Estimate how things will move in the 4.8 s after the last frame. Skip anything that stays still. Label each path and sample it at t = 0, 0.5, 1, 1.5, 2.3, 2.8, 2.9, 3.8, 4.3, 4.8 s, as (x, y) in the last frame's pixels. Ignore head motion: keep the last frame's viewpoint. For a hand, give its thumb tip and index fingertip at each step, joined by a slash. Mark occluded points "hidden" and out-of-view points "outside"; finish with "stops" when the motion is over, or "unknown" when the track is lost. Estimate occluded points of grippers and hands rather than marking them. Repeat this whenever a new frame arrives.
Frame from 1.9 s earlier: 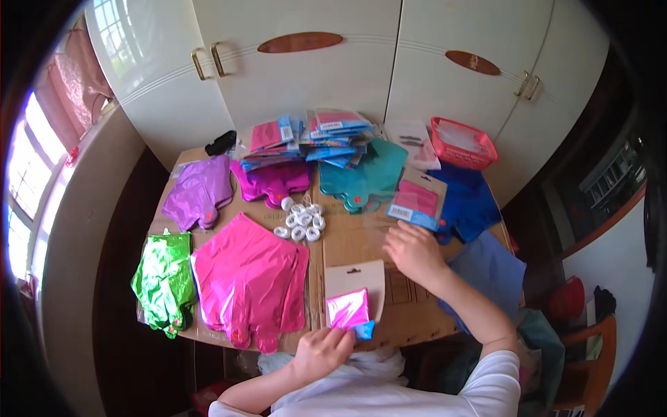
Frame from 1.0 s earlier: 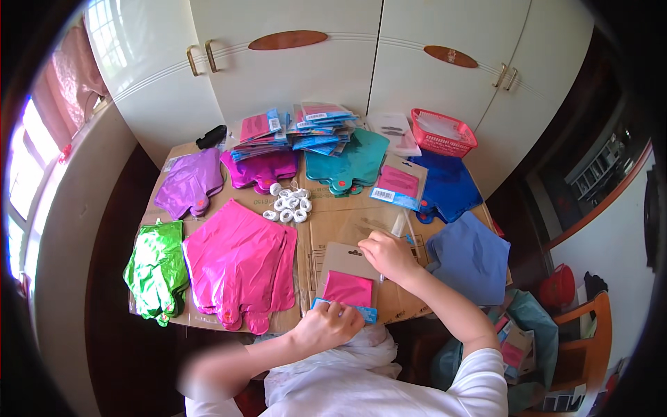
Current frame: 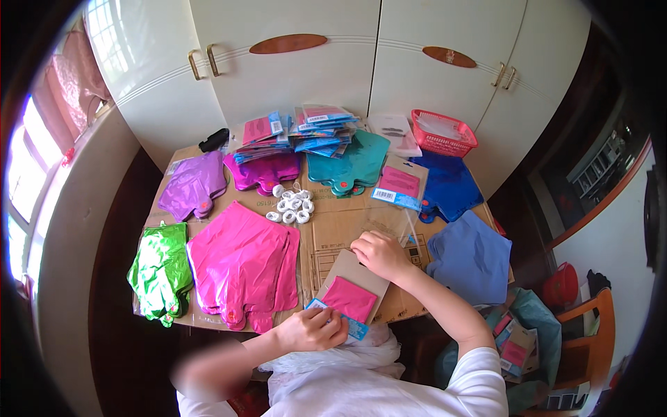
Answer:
cardboard backing card with folded pink balloons: (351, 293) (362, 309) (348, 293) (348, 296) (350, 264) (355, 258) (354, 253) (342, 242) (338, 241) (333, 231)
clear plastic sleeve: (387, 225) (382, 226) (381, 229) (379, 229) (369, 226) (359, 236) (356, 226) (343, 228) (336, 225) (332, 225)
left hand: (332, 326)/(342, 321) (337, 335)/(347, 333) (332, 326)/(340, 319) (330, 327)/(337, 324) (344, 303)/(351, 296) (345, 295)/(353, 290) (342, 293)/(351, 285) (314, 273)/(316, 272) (311, 273)/(313, 272) (309, 273)/(308, 278)
right hand: (357, 249)/(358, 249) (361, 250)/(359, 248) (360, 256)/(358, 255) (355, 255)/(355, 254) (349, 263)/(345, 258) (385, 263)/(361, 254) (378, 270)/(359, 262) (362, 280)/(358, 285) (362, 273)/(358, 269) (359, 271)/(364, 271)

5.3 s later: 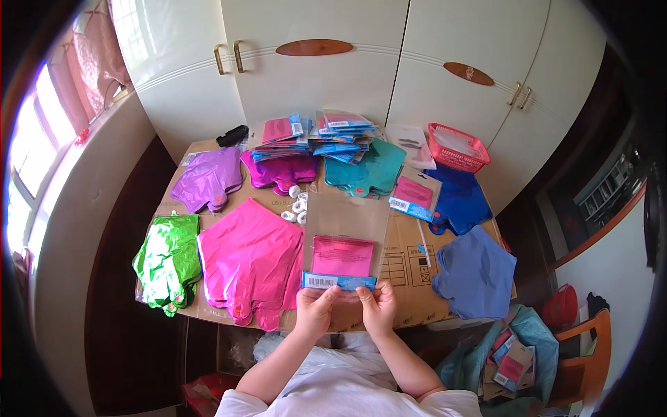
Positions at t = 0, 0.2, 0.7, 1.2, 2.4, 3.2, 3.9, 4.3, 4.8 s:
cardboard backing card with folded pink balloons: (344, 246) (338, 252) (332, 287) (335, 300) (359, 265) (354, 259) stops
clear plastic sleeve: (344, 244) (338, 250) (338, 282) (342, 294) (359, 265) (355, 257) stops
thin white straw: (424, 244) (424, 244) (424, 244) (424, 244) hidden (423, 235) (378, 304) (369, 306) (382, 292)
left hand: (337, 286)/(340, 281) (327, 291)/(328, 284) (306, 311)/(311, 303) (302, 315)/(305, 315) (309, 295)/(295, 266) (369, 297)/(352, 251) (346, 295)/(348, 284) stops
right hand: (358, 290)/(364, 288) (352, 300)/(358, 293) (383, 257)/(375, 253) (383, 287)/(383, 285) (378, 240)/(374, 238) (419, 240)/(428, 235) (382, 323)/(378, 315) (371, 324)/(366, 313) (382, 311)/(382, 289)

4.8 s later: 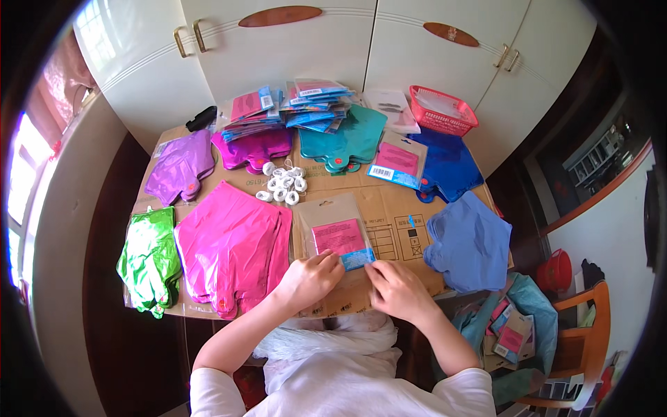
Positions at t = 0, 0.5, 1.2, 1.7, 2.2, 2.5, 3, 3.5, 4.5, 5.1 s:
cardboard backing card with folded pink balloons: (338, 235) (339, 236) (338, 235) (339, 239) (338, 235) (336, 235) (336, 237) (335, 242) (338, 267) (349, 268)
clear plastic sleeve: (338, 235) (339, 236) (338, 235) (339, 239) (338, 235) (336, 235) (336, 237) (335, 242) (338, 267) (349, 268)
left hand: (332, 274)/(333, 268) (330, 276)/(333, 269) (331, 281)/(336, 268) (330, 283)/(336, 267) (328, 283)/(336, 269) (328, 284)/(335, 270) (362, 287)/(359, 282) (350, 305)/(347, 300) (314, 305)/(304, 304) (325, 303)/(317, 293)
right hand: (373, 289)/(370, 267) (372, 288)/(369, 271) (349, 233)/(348, 230) (341, 227)/(332, 224) (368, 272)/(362, 261) (369, 266)/(361, 261) (367, 263)/(348, 254) (365, 265)/(348, 259) (361, 303)/(367, 279) (369, 300)/(362, 295)

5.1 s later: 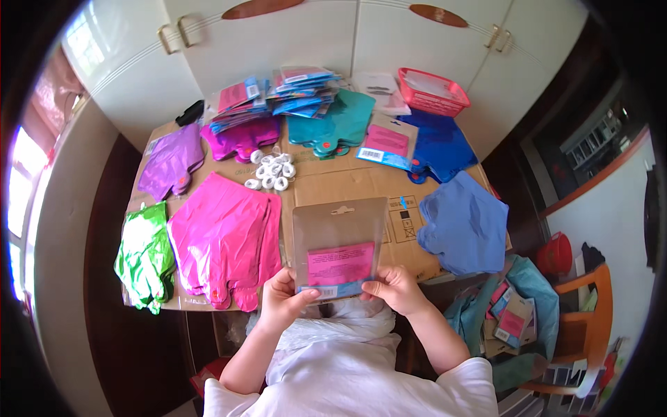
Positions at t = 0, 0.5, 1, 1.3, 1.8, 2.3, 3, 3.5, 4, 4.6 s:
cardboard backing card with folded pink balloons: (339, 252) (539, 295) hidden hidden hidden hidden hidden hidden hidden hidden
clear plastic sleeve: (339, 252) (539, 295) hidden hidden hidden hidden hidden hidden hidden hidden
cardboard backing card with blue barcode strip: (233, 96) (233, 96) (233, 96) (233, 96) (228, 104) (215, 113) (272, 169) (263, 169) (265, 173) (278, 180)
clear plastic sleeve: (233, 96) (233, 96) (233, 96) (233, 96) (229, 104) (217, 113) (272, 169) (264, 169) (266, 173) (279, 180)
bundle of pink, blue and purple foil balloons: hidden hidden hidden (217, 99) (219, 104) (236, 124) (276, 169) (258, 169) (260, 173) (268, 178)
left hand: (316, 289)/(308, 279) (292, 277)/(295, 276) (214, 346)/(217, 345) (199, 328)/(202, 328) (221, 349)/(218, 348) (184, 247)/(170, 224) (263, 181)/(262, 167) (253, 175)/(259, 168) (258, 177)/(263, 172) (271, 180)/(277, 174)
right hand: (361, 284)/(354, 280) (536, 315)/(543, 308) (493, 247)/(503, 227) (293, 143)/(287, 126) (234, 118)/(233, 113) (247, 110)/(252, 109) (323, 167)/(324, 162) (314, 186)/(318, 183) (308, 202)/(302, 205) (316, 209)/(316, 192)

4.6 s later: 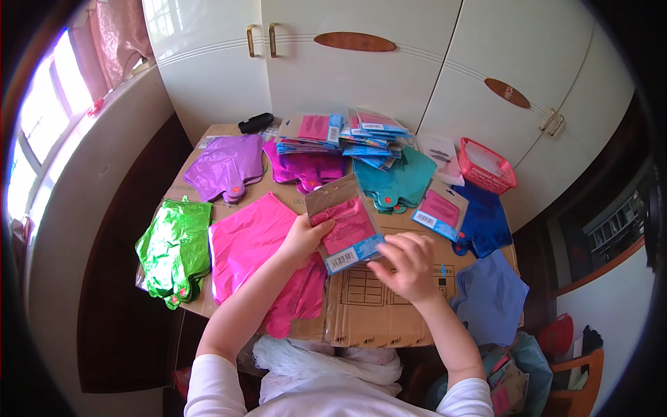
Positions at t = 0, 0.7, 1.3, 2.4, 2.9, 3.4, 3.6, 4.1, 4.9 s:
cardboard backing card with blue barcode strip: (344, 223) (366, 241) (368, 240) (375, 244) (367, 248) (368, 249) (372, 254) (370, 255) (366, 257)
clear plastic sleeve: (344, 223) (364, 240) (363, 242) (368, 245) (362, 246) (357, 245) (359, 250) (357, 250) (348, 250)
bundle of pink, blue and purple foil balloons: (346, 224) (367, 242) (368, 241) (372, 243) (366, 249) (366, 250) (370, 255) (371, 255) (366, 258)
left hand: (333, 219)/(338, 214) (346, 240)/(341, 214) (339, 288)/(337, 282) (367, 308)/(365, 286) (354, 226)/(350, 208) (338, 214)/(334, 210) (334, 225)/(332, 220) (312, 211)/(317, 218) (311, 216)/(309, 224)
right hand: (374, 260)/(381, 247) (373, 294)/(362, 280) (378, 289)/(382, 282) (384, 279)/(402, 258) (381, 301)/(385, 278) (395, 281)/(387, 267) (400, 261)/(392, 261) (401, 256)/(400, 259) (395, 256)/(397, 252)

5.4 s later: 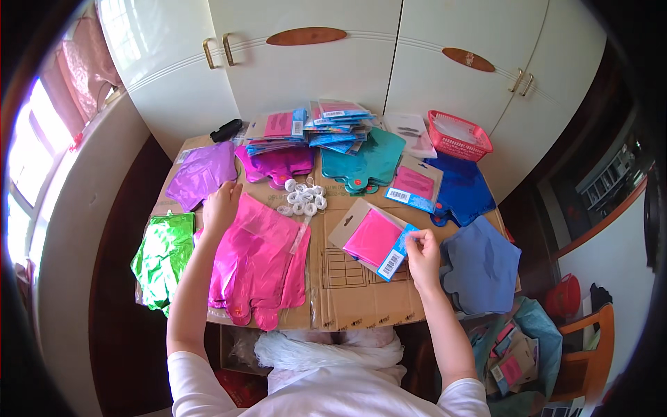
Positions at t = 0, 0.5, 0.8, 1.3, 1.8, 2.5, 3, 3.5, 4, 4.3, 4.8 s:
cardboard backing card with blue barcode strip: (372, 239) (353, 221) stops
bundle of pink, blue and purple foil balloons: (374, 238) (370, 247) (368, 245) (351, 278) (326, 288) (301, 268) (355, 270) (364, 259) (366, 252) (353, 250) (353, 271)
left hand: (240, 188)/(234, 190) (348, 251)/(339, 230) (349, 241)/(343, 232) (321, 302)/(330, 292) (289, 289)/(283, 287) (287, 298)/(276, 275) (333, 309)/(319, 262) (338, 321)/(349, 311) (340, 295)/(325, 262) (318, 260)/(309, 253) (308, 289)/(306, 287)
right hand: (406, 237)/(409, 236) (420, 235)/(427, 238) (404, 245)/(411, 234) (373, 281)/(374, 253) (376, 277)/(369, 256) (364, 247)/(367, 222) (379, 253)/(373, 245) (386, 229)/(390, 210) (350, 296)/(351, 266) (347, 299)/(340, 273) (400, 279)/(416, 239)

